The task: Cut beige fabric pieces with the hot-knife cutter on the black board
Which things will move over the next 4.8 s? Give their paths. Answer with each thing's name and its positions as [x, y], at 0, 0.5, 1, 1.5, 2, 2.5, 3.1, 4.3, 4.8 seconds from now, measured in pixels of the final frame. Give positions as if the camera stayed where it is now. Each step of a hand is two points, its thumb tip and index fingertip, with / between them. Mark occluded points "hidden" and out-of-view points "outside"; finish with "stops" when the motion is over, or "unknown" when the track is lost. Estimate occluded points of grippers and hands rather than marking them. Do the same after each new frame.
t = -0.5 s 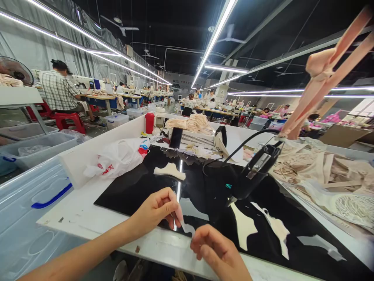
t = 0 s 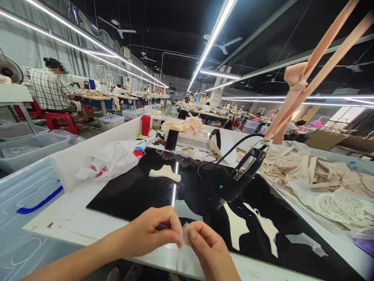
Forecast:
translucent grey mesh fabric piece: [185, 237] [185, 229] [185, 212] [184, 210] [183, 211] [182, 211] [182, 212] [185, 211] [188, 211]
left hand: [183, 237]/[177, 243] [187, 225]/[183, 223] [187, 213]/[180, 217] [181, 207]/[177, 210] [176, 206]/[180, 213] [176, 212]/[174, 219] [176, 213]/[174, 219] [188, 223]/[185, 212] [191, 237]/[186, 214]
right hand: [190, 229]/[185, 237] [186, 221]/[186, 233] [189, 219]/[189, 223] [189, 209]/[184, 207] [193, 212]/[184, 206] [189, 211]/[184, 209] [189, 211]/[184, 209] [189, 212]/[184, 211] [201, 214]/[195, 205]

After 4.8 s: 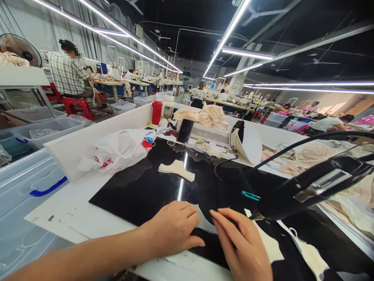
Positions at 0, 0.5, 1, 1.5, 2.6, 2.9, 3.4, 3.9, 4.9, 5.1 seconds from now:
translucent grey mesh fabric piece: [202, 218] [206, 229] [206, 230] [206, 230] [205, 228] [205, 228] [203, 225] [203, 225] [192, 215] [193, 213]
black hot-knife cutter: [313, 186] [307, 188] [282, 186] [260, 179] [253, 176] [249, 175] [307, 200] [322, 214] [317, 215] [316, 216]
left hand: [204, 249]/[199, 220] [208, 264]/[200, 231] [207, 261]/[200, 231] [206, 264]/[199, 230] [205, 263]/[199, 230] [205, 263]/[200, 230] [204, 260]/[205, 232] [203, 257]/[206, 232] [217, 242]/[212, 250] [219, 241]/[212, 249]
right hand: [220, 227]/[212, 214] [292, 195]/[291, 178] [248, 183]/[263, 174] [232, 177]/[248, 170] [228, 174]/[241, 170] [223, 173]/[235, 166] [269, 194]/[283, 188] [274, 205]/[291, 198] [268, 208]/[283, 206] [268, 207]/[282, 206]

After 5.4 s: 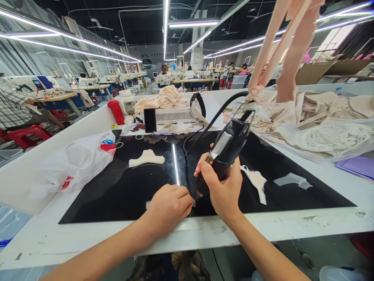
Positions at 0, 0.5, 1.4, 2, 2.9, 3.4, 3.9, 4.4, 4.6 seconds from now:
translucent grey mesh fabric piece: [150, 205] [168, 190] [167, 190] [168, 190] [170, 199] [170, 202] [168, 201] [166, 203] [165, 204]
black hot-knife cutter: [223, 152] [226, 152] [225, 152] [232, 154] [198, 151] [167, 152] [172, 156] [173, 156] [169, 153]
left hand: [192, 200]/[189, 206] [193, 203]/[190, 209] [192, 205]/[189, 209] [190, 205]/[191, 207] [149, 214]/[151, 205] [155, 212]/[155, 210] [152, 211]/[153, 211] [151, 221]/[153, 213] [150, 221]/[153, 214]
right hand: [198, 161]/[211, 158] [200, 158]/[212, 155] [200, 159]/[212, 156] [205, 163]/[217, 154] [172, 164]/[187, 151] [144, 165]/[162, 151] [151, 167]/[166, 154] [150, 166]/[166, 152] [146, 166]/[162, 152]

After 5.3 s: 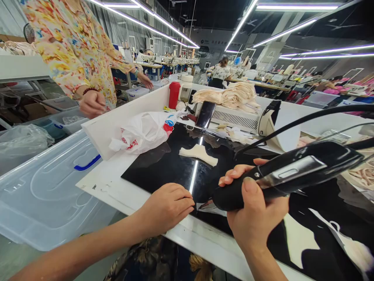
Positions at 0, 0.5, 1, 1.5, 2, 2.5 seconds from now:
translucent grey mesh fabric piece: [215, 209] [216, 207] [215, 205] [227, 209] stops
black hot-knife cutter: [288, 174] [297, 178] [311, 177] [321, 169] [304, 167] [309, 170]
left hand: [194, 206]/[194, 206] [196, 215]/[198, 209] [203, 200]/[212, 191] [209, 217]/[230, 203] [207, 220]/[225, 198] [206, 227]/[227, 198]
right hand: [241, 171]/[256, 163] [254, 173]/[271, 163] [271, 171]/[291, 162] [275, 163]/[293, 158] [265, 161]/[280, 155] [265, 164]/[281, 158]

